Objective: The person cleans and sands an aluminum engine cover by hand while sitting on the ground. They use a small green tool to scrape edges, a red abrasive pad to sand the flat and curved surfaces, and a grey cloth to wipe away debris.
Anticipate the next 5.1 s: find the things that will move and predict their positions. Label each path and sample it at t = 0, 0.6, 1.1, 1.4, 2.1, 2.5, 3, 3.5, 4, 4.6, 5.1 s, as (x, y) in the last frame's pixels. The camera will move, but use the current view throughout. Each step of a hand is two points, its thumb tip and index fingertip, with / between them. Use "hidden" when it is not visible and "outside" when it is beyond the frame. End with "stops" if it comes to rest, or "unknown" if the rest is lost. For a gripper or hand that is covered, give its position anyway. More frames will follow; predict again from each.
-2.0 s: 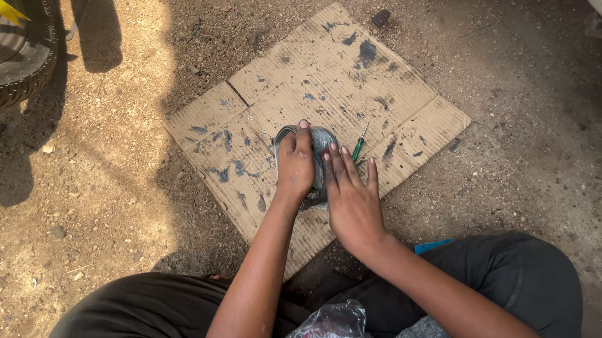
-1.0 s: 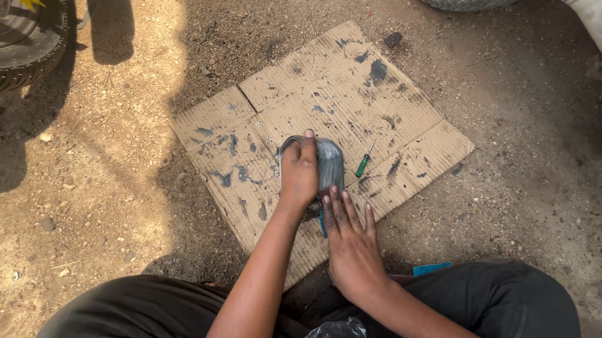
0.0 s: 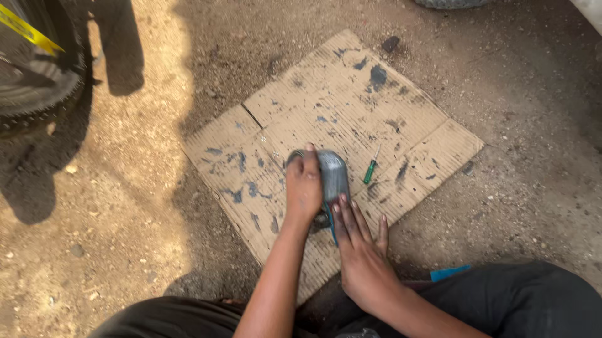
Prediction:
aluminum engine cover: (324, 183) (307, 186) (320, 187) (323, 188) (327, 187) (318, 184) (317, 179) (324, 184) (324, 187) stops
folded red and blue sandpaper: (334, 216) (338, 177) (335, 220) (334, 218) (340, 213) (333, 192) (342, 187) (359, 172) (343, 200) (341, 196) (353, 183)
left hand: (308, 143)/(317, 168) (321, 153)/(321, 177) (307, 150)/(317, 176) (307, 154)/(318, 178) (318, 152)/(323, 174) (309, 147)/(313, 172) (317, 154)/(320, 155) (317, 151)/(313, 161) (317, 166)/(318, 159) stops
right hand: (350, 250)/(337, 197) (347, 217)/(346, 165) (360, 245)/(342, 192) (359, 247)/(338, 194) (356, 243)/(337, 194) (348, 233)/(338, 190) (346, 197)/(347, 169) (366, 181)/(359, 166) (340, 195)/(353, 201) (340, 192)/(351, 203) (345, 193)/(350, 204)

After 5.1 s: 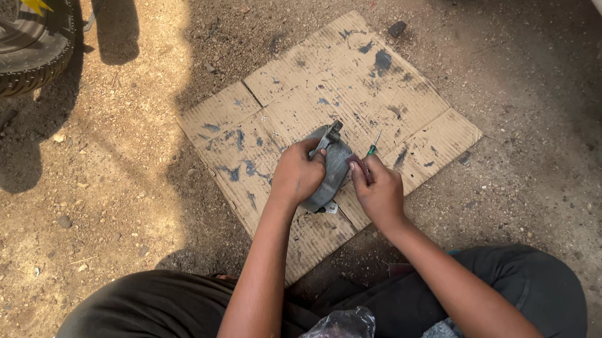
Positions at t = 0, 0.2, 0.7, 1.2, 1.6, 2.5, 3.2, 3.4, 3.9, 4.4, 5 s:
aluminum engine cover: (326, 170) (327, 170) (324, 170) (326, 168) (323, 170) (323, 170) (335, 162) (336, 163) (334, 167) (336, 168) (346, 160)
folded red and blue sandpaper: (356, 165) (329, 195) (337, 196) (341, 182) (349, 175) (327, 193) (394, 146) (395, 145) (344, 173) (352, 162) (351, 166)
left hand: (322, 150)/(320, 142) (318, 143)/(317, 147) (318, 147)/(317, 142) (318, 148)/(317, 143) (317, 149)/(318, 142) (313, 152)/(314, 144) (321, 143)/(328, 136) (323, 145)/(329, 138) (327, 148)/(332, 145) (331, 154)/(335, 146) (335, 145)/(338, 145)
right hand: (347, 175)/(351, 187) (329, 192)/(335, 196) (335, 186)/(349, 199) (339, 175)/(343, 191) (337, 182)/(339, 197) (327, 187)/(331, 194) (400, 150)/(399, 134) (403, 151)/(400, 135) (347, 192)/(339, 180) (341, 177)/(342, 171) (357, 171)/(353, 155)

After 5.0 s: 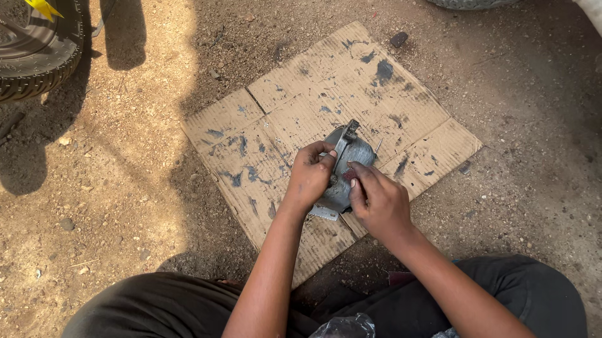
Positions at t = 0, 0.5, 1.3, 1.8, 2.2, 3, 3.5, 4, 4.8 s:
aluminum engine cover: (344, 169) (350, 164) (343, 163) (342, 164) (346, 164) (344, 161) (345, 164) (352, 151) (320, 167)
folded red and blue sandpaper: (350, 175) (384, 161) (378, 167) (383, 166) (369, 176) (378, 170) (388, 148) (423, 142) (351, 162)
left hand: (334, 154)/(337, 154) (347, 157)/(341, 154) (349, 158)/(353, 164) (345, 156)/(347, 157) (346, 158)/(350, 157) (346, 156)/(352, 156) (344, 157)/(352, 157) (361, 164)/(369, 162) (322, 171)/(321, 162)
right hand: (355, 179)/(352, 164) (382, 162)/(384, 149) (372, 169)/(375, 161) (380, 172)/(383, 166) (375, 177)/(371, 173) (386, 178)/(377, 169) (401, 163)/(390, 152) (425, 141)/(424, 137) (360, 167)/(351, 156)

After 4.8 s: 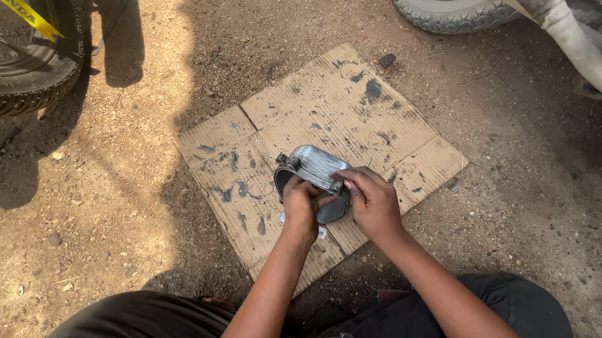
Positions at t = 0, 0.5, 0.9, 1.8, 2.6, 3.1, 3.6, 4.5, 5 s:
aluminum engine cover: (312, 182) (335, 191) (348, 197) (345, 197) (347, 197) (347, 197) (343, 196) (334, 197) (336, 197)
folded red and blue sandpaper: (341, 178) (360, 191) (361, 201) (362, 180) (370, 171) (367, 197) (364, 181) (353, 208) (356, 208)
left hand: (314, 186)/(314, 178) (338, 176)/(340, 183) (347, 175)/(355, 186) (345, 178)/(347, 189) (354, 182)/(354, 193) (350, 178)/(354, 188) (352, 179)/(353, 189) (338, 180)/(336, 191) (341, 179)/(340, 190)
right hand: (351, 183)/(342, 172) (366, 193)/(360, 183) (358, 185)/(368, 189) (365, 163)/(375, 169) (376, 153)/(383, 160) (375, 176)/(380, 179) (368, 163)/(373, 167) (352, 193)/(363, 198) (356, 188)/(365, 194)

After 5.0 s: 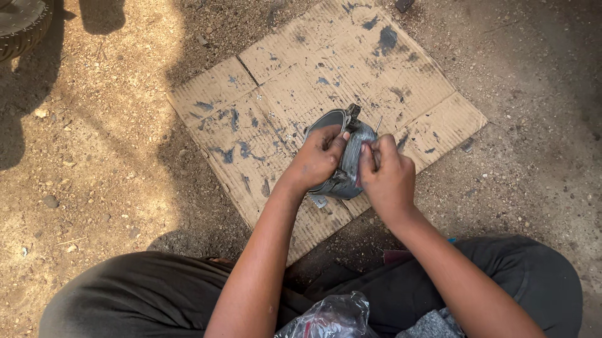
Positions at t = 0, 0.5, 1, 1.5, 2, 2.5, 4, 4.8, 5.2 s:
folded red and blue sandpaper: (363, 164) (365, 156) (401, 127) (372, 127) (362, 152) (361, 159) (359, 145) (357, 145) (363, 137)
left hand: (348, 134)/(346, 146) (350, 137)/(350, 145) (332, 125)/(333, 118) (331, 124)/(331, 115) (333, 122)/(332, 120) (332, 122)/(331, 123) (332, 113)/(331, 127) (335, 114)/(334, 130) (337, 117)/(334, 135)
right hand: (364, 144)/(374, 149) (371, 131)/(379, 141) (405, 116)/(411, 115) (370, 129)/(377, 116) (379, 157)/(365, 147) (369, 161)/(365, 154) (370, 152)/(364, 139) (354, 152)/(359, 152) (369, 141)/(370, 141)

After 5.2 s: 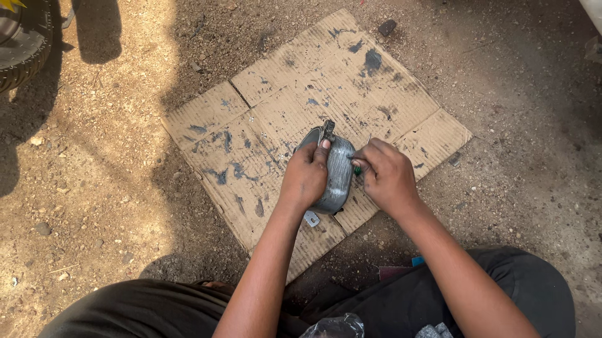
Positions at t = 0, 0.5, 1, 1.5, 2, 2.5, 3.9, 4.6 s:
folded red and blue sandpaper: (355, 159) (355, 179) (350, 192) (360, 171) (356, 165) (354, 167) (352, 172) (365, 159)
left hand: (327, 141)/(326, 158) (328, 141)/(325, 150) (326, 142)/(324, 157) (326, 143)/(324, 154) (325, 140)/(321, 150) (329, 143)/(325, 153) (324, 135)/(319, 155) (293, 127)/(306, 145)
right hand: (361, 162)/(362, 163) (367, 185)/(359, 185) (359, 197)/(353, 191) (371, 178)/(365, 166) (354, 168)/(356, 162) (351, 171)/(354, 167) (349, 172)/(356, 177) (365, 165)/(368, 163)

